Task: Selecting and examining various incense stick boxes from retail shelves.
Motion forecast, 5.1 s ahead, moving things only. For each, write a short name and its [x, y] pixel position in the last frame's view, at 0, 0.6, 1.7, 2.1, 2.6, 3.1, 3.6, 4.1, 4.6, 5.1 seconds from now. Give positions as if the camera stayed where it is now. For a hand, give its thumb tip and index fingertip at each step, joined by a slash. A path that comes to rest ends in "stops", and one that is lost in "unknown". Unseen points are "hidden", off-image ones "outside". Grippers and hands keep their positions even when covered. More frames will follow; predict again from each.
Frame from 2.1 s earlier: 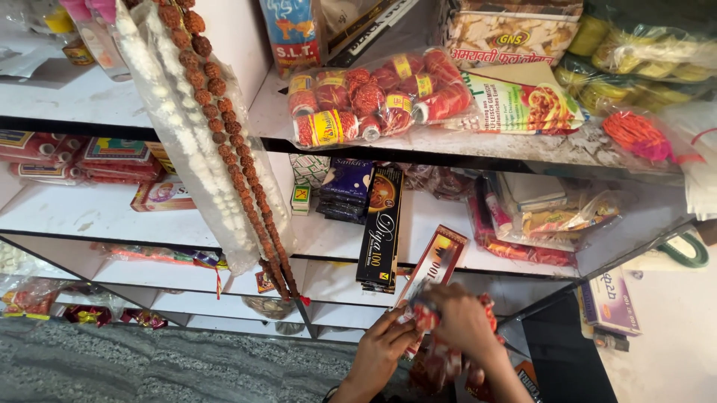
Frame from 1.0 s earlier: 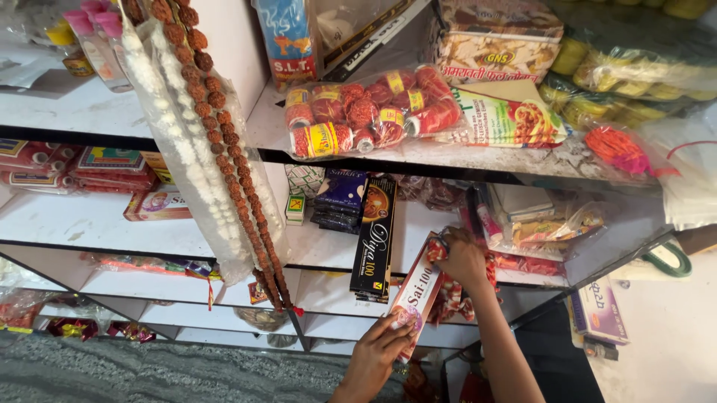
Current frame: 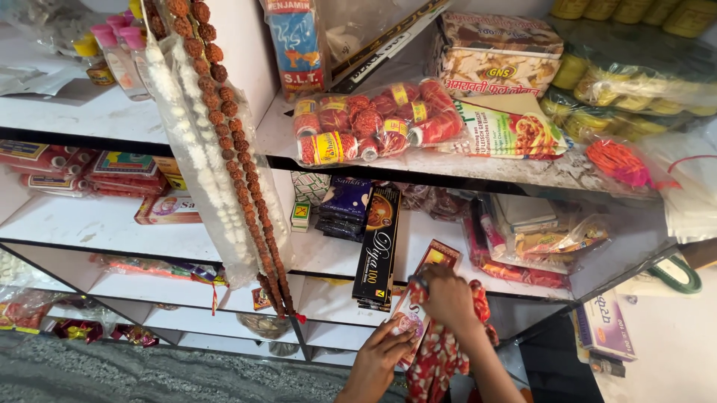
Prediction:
red floral cloth: [444, 341] [444, 334] [436, 338] [459, 303] [455, 299] [453, 302] [434, 353] [423, 369] [448, 342] [466, 306]
left hand: [391, 355]/[414, 342] [393, 353]/[412, 342] [396, 347]/[411, 336] [393, 346]/[411, 335] [393, 347]/[411, 334] [395, 344]/[413, 332] [406, 338]/[410, 315] [396, 340]/[381, 320] [393, 344]/[382, 331] [401, 340]/[385, 325]
right hand: [426, 296]/[426, 271] [425, 288]/[427, 263] [427, 292]/[422, 270] [428, 284]/[426, 259] [428, 275]/[434, 252] [428, 266]/[437, 247] [452, 323]/[456, 302] [424, 352]/[420, 321] [432, 337]/[423, 308] [446, 289]/[445, 265]

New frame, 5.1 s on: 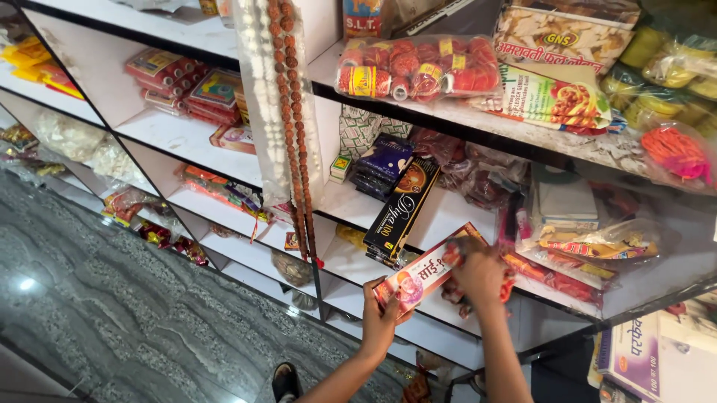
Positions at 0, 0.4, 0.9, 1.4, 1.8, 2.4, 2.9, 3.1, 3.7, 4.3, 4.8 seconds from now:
Sai-100 incense stick box: [428, 272] [425, 267] [446, 252] [441, 259] [443, 255] [413, 288] [425, 274] [428, 267] [439, 288] [392, 308] [424, 282]
red floral cloth: [470, 287] [446, 302] [414, 339] [456, 274] [412, 327] [467, 303] [419, 332] [404, 350] [419, 369] [427, 365] [434, 338]
left hand: [396, 297]/[386, 281] [398, 297]/[387, 280] [403, 298]/[404, 272] [404, 302]/[402, 275] [396, 302]/[403, 276] [362, 320]/[359, 307] [373, 317]/[372, 307] [382, 315]/[382, 306] [404, 322]/[392, 272] [375, 314]/[367, 290] [383, 297]/[375, 284]
right hand: [454, 266]/[460, 243] [453, 249]/[458, 228] [430, 288]/[418, 259] [460, 240]/[471, 217] [419, 300]/[420, 270] [506, 260]/[514, 254] [457, 285]/[469, 281] [423, 299]/[433, 295] [429, 323]/[437, 308] [429, 340]/[437, 308] [445, 315]/[465, 291]

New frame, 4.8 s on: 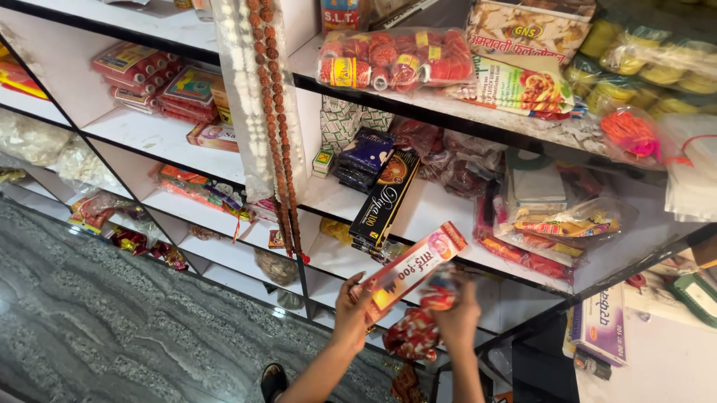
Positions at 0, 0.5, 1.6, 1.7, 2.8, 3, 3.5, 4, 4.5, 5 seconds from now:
red floral cloth: [421, 322] [447, 287] [402, 333] [414, 329] [429, 305] [401, 338] [437, 302] [455, 280] [410, 327] [432, 307]
left hand: [372, 286]/[363, 274] [386, 302]/[371, 281] [387, 301]/[374, 280] stops
right hand: [432, 299]/[449, 276] [436, 246]/[459, 231] [396, 283]/[407, 261] [410, 269]/[420, 252] [426, 277]/[433, 257] [411, 292]/[409, 270] [427, 277]/[437, 255] [449, 251]/[461, 232] [421, 275]/[424, 254] [428, 276]/[437, 253]

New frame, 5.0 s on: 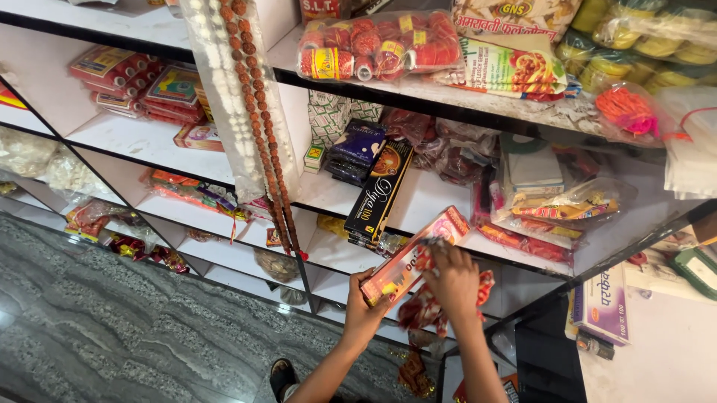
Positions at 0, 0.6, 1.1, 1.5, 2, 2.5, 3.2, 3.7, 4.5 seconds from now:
red floral cloth: [431, 302] [399, 336] [403, 305] [439, 265] [399, 308] [442, 255] [414, 284] [389, 340] [391, 347]
left hand: [390, 296]/[375, 274] [382, 299]/[379, 275] [377, 304]/[378, 278] [379, 301]/[381, 277] [377, 304]/[377, 277] [376, 302]/[374, 279] [380, 302]/[372, 277] [367, 291]/[359, 275] [370, 291]/[362, 273]
right hand: [426, 271]/[434, 247] [403, 293]/[401, 265] [398, 286]/[399, 261] [432, 233]/[437, 211] [395, 289]/[394, 259] [436, 229]/[446, 208] [412, 258]/[420, 232] [394, 296]/[392, 266] [397, 304]/[403, 278]

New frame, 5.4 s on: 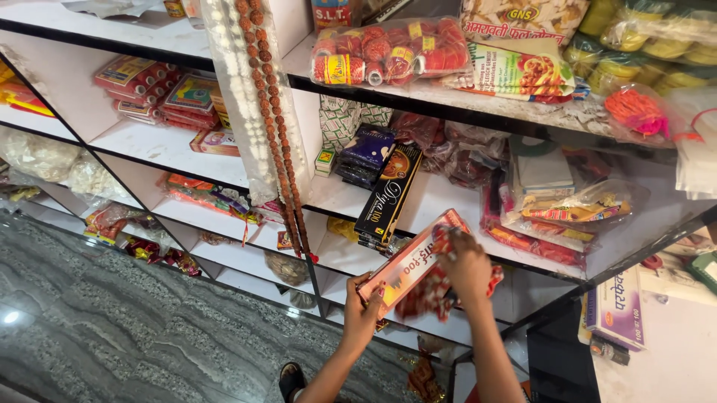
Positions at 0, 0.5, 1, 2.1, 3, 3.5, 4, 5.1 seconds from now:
Sai-100 incense stick box: [413, 262] [414, 258] [419, 260] [424, 273] [409, 271] [414, 267] [418, 265] [425, 261]
red floral cloth: [437, 289] [387, 348] [409, 315] [428, 304] [458, 276] [414, 330] [431, 302] [446, 285]
left hand: [379, 292]/[371, 277] [377, 291]/[371, 274] [385, 294]/[381, 287] [375, 293]/[378, 297] [378, 296]/[375, 287] [378, 297]/[374, 283] [387, 296]/[373, 275] [390, 304]/[381, 290]
right hand: [437, 260]/[447, 238] [400, 310]/[403, 280] [414, 299]/[427, 273] [446, 277]/[459, 253] [439, 249]/[444, 229] [416, 277]/[414, 255] [428, 282]/[436, 257] [430, 261]/[436, 241]

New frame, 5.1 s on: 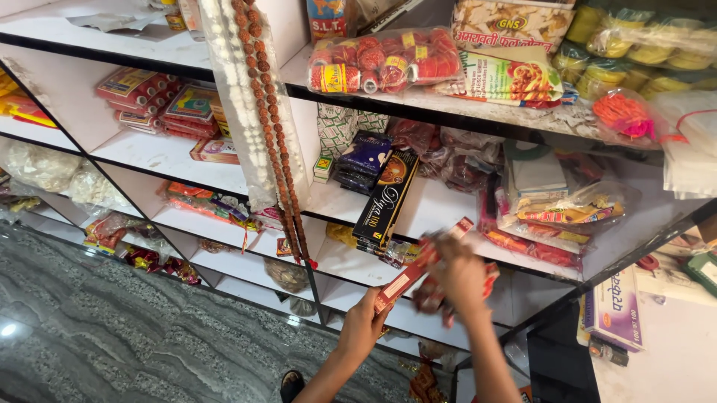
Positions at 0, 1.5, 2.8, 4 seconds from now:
Sai-100 incense stick box: [423, 264] [422, 294] [414, 266] [415, 260]
red floral cloth: [445, 289] [420, 362] [443, 294] [421, 320]
left hand: [389, 308]/[381, 294] [371, 336]/[367, 327] [374, 289]/[364, 268] [385, 287]/[375, 270]
right hand: [429, 265]/[435, 245] [438, 324]/[430, 311] [448, 281]/[461, 265] [431, 259]/[445, 239]

